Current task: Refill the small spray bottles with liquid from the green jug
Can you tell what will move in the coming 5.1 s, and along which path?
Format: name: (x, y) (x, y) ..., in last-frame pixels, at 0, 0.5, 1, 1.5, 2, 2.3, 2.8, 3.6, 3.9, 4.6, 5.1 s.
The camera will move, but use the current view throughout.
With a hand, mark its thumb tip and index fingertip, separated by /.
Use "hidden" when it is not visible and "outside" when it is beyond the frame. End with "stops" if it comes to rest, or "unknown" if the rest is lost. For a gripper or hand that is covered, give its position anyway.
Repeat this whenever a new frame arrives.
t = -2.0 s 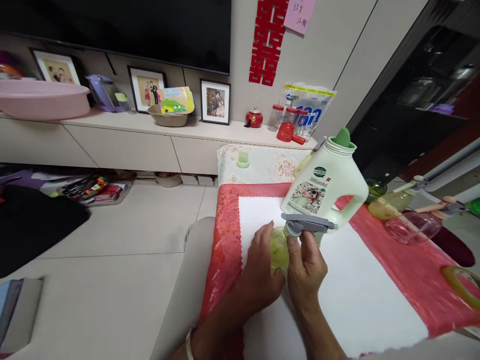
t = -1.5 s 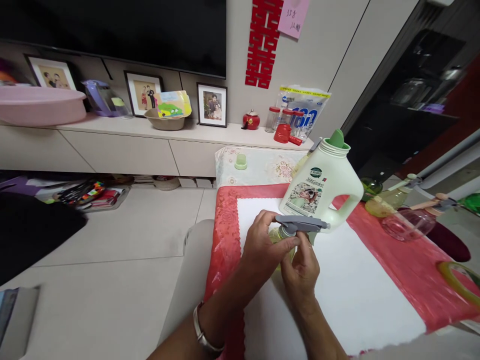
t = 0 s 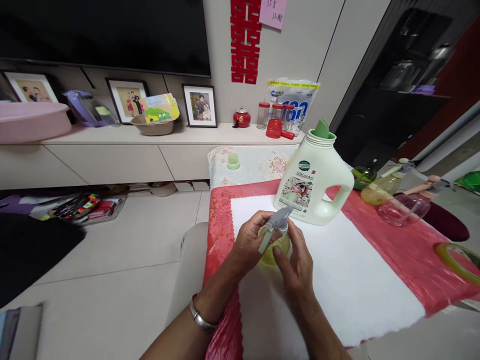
gray spray head of the round bottle: (277, 222) (279, 220) (281, 220) (283, 219) (287, 219) (286, 220) (288, 217) (286, 220) stops
left hand: (288, 231)/(283, 221) (278, 226)/(282, 218) (279, 227)/(283, 224) (278, 232)/(278, 222) (277, 229)/(282, 219) (275, 230)/(281, 220) (276, 229)/(281, 218) (278, 233)/(281, 226) (283, 237)/(279, 220) (285, 234)/(275, 221) (280, 230)/(283, 220)
right hand: (277, 246)/(285, 219) (289, 244)/(290, 227) (283, 236)/(280, 222) (281, 237)/(286, 222) (284, 236)/(284, 221) (281, 237)/(287, 222) (284, 234)/(286, 220) (281, 238)/(285, 223) (280, 237)/(287, 225) (262, 247)/(273, 222) (261, 249)/(269, 226)

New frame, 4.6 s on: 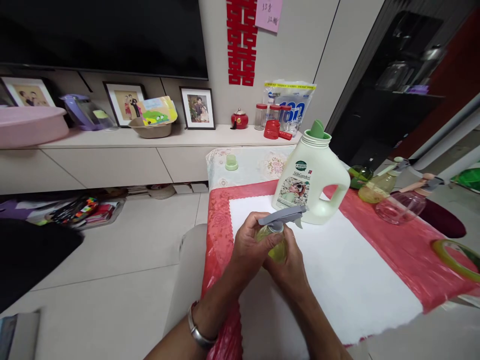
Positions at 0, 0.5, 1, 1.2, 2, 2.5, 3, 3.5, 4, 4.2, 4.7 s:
right hand: (260, 247)/(271, 222) (259, 250)/(268, 227) (260, 249)/(264, 235) (260, 249)/(262, 233) (262, 248)/(264, 238) (265, 247)/(265, 239) (263, 248)/(268, 222) (262, 248)/(271, 224) stops

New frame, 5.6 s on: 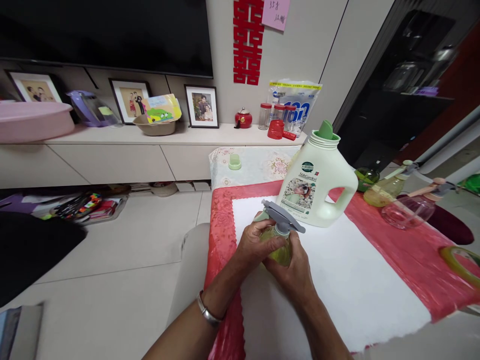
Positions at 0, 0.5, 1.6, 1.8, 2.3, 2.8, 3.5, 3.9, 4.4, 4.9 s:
round yellow spray bottle: (279, 247) (275, 249) (268, 247) (270, 248) (277, 254) (279, 258) (279, 255) (293, 257) (305, 262) (449, 246)
gray spray head of the round bottle: (282, 218) (282, 218) (275, 222) (278, 221) (287, 228) (294, 232) (292, 229) (313, 227) (343, 232) outside
left hand: (286, 239)/(286, 225) (276, 232)/(280, 220) (293, 265)/(282, 224) (297, 273)/(283, 222) (297, 281)/(289, 227) (297, 285)/(296, 230) (300, 286)/(289, 230) (287, 277)/(288, 233) (282, 271)/(286, 233) (287, 259)/(285, 235)
right hand: (265, 251)/(275, 230) (292, 250)/(293, 220) (276, 233)/(283, 221) (280, 233)/(286, 220) (294, 242)/(291, 220) (305, 245)/(296, 223) (299, 241)/(294, 223) (302, 247)/(291, 231) (309, 244)/(309, 240) (453, 225)/(448, 222)

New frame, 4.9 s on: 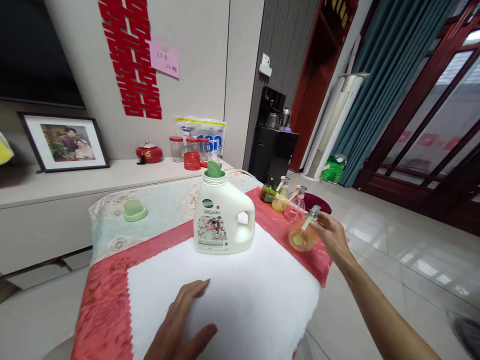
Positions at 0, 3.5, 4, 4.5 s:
round yellow spray bottle: (301, 237) (293, 222) stops
gray spray head of the round bottle: (313, 214) (305, 203) stops
slim yellow-green spray bottle: hidden (162, 309) (185, 315) (183, 318)
gray spray head of the slim bottle: hidden (187, 264) (201, 261) (194, 270)
left hand: (209, 317)/(206, 284) (202, 295)/(204, 285) (218, 312)/(215, 301) (226, 332)/(222, 299)
right hand: (309, 215)/(308, 212) (185, 301)/(186, 285) (197, 296)/(202, 269) (206, 291)/(209, 271)

